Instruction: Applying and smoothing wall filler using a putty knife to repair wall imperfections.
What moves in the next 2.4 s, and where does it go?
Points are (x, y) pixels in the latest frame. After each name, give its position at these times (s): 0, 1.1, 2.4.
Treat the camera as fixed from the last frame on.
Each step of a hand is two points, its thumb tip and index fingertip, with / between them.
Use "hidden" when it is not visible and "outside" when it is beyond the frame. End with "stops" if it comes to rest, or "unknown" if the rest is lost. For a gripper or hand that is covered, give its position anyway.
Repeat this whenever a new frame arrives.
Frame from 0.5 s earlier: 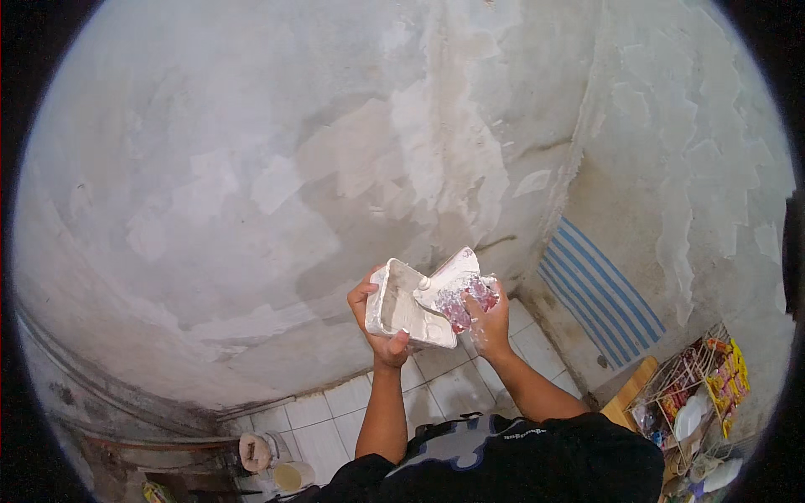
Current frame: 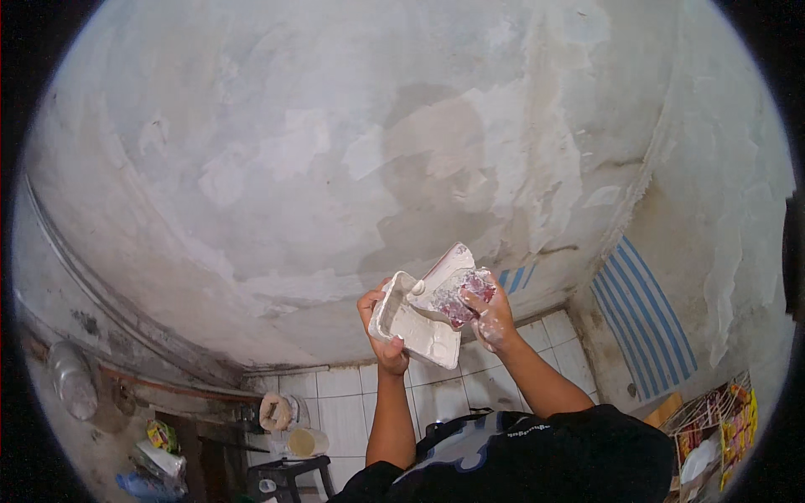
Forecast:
white rectangular tub of filler: (413, 322) (388, 345) (379, 332)
filler-covered red putty knife: (453, 288) (461, 287) (413, 213)
left hand: (400, 337)/(380, 292) (368, 361)/(331, 339) (367, 353)/(334, 339)
right hand: (461, 293)/(466, 276) (476, 293)/(465, 276) (409, 234)/(410, 217)

